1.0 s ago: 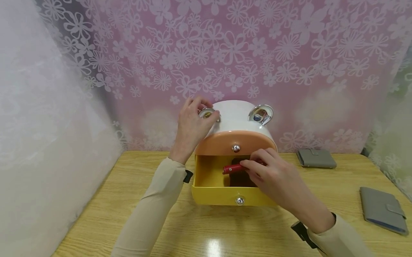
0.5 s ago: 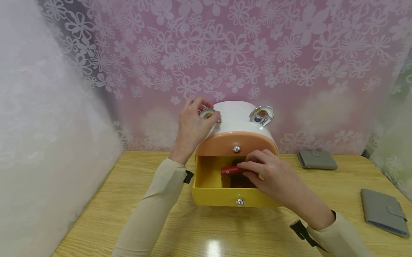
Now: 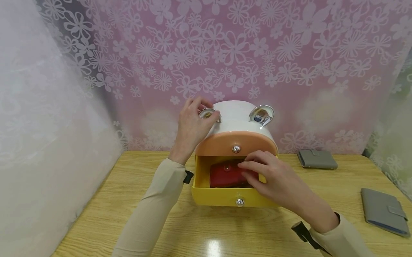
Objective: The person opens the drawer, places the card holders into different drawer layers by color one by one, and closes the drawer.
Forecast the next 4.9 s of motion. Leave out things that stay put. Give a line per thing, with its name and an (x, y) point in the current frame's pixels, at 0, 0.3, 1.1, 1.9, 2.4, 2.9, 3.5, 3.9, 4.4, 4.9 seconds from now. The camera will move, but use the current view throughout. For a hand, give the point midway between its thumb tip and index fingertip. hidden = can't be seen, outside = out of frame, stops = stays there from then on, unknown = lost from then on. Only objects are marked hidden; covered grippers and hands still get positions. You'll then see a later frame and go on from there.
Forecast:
right hand: (246, 173) (253, 169) (281, 170) (301, 173) (300, 180) (298, 185) (276, 204) (258, 217) (248, 207) (247, 202)

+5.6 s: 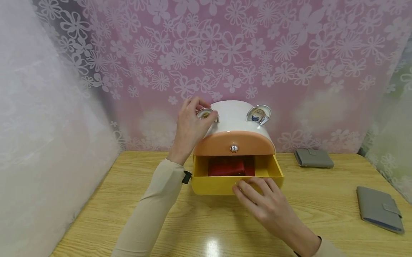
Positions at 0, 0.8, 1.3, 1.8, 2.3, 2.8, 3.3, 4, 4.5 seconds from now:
yellow drawer: (236, 178) (235, 178) (235, 173) (236, 172) (235, 172) (234, 170) (234, 168) (234, 165) (234, 165)
right hand: (242, 190) (240, 189) (240, 183) (240, 181) (239, 181) (237, 177) (237, 173) (236, 169) (237, 168)

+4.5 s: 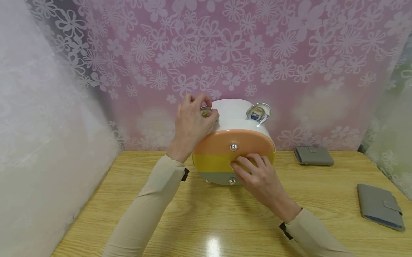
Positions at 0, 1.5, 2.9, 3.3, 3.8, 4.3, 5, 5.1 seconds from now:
right hand: (237, 166) (235, 182) (233, 181) (233, 181) (235, 184) stops

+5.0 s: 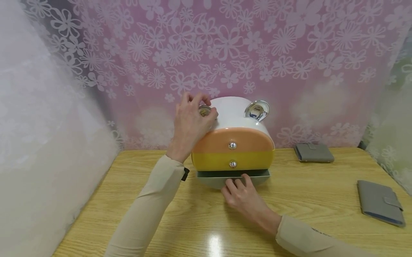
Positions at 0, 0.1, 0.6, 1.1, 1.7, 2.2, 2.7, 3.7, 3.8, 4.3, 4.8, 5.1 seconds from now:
green drawer: (233, 180) (234, 181) (234, 186) (235, 188) (236, 191) stops
right hand: (234, 185) (234, 185) (235, 197) (236, 205) (236, 214) (237, 214) (237, 216) (257, 197) (260, 195) (277, 186) (293, 181) (304, 178)

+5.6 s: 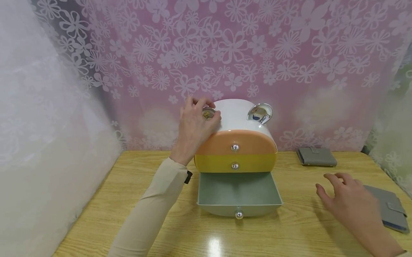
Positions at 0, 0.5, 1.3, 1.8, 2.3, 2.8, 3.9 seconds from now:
grey card holder: (386, 208) (386, 208) (383, 204) (382, 203) (381, 196) (376, 193) (350, 182)
right hand: (325, 183) (348, 185) (369, 198) (367, 200) (369, 200) (368, 191) (353, 181)

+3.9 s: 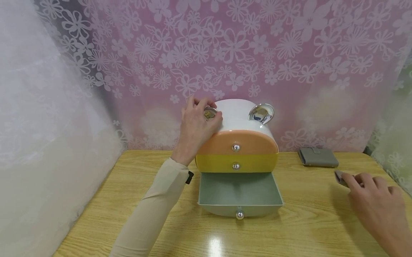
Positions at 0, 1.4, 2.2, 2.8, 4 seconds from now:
grey card holder: (351, 183) (308, 182) (255, 185) (244, 185) (238, 192)
right hand: (355, 181) (309, 185) (258, 188) (243, 182) (237, 193)

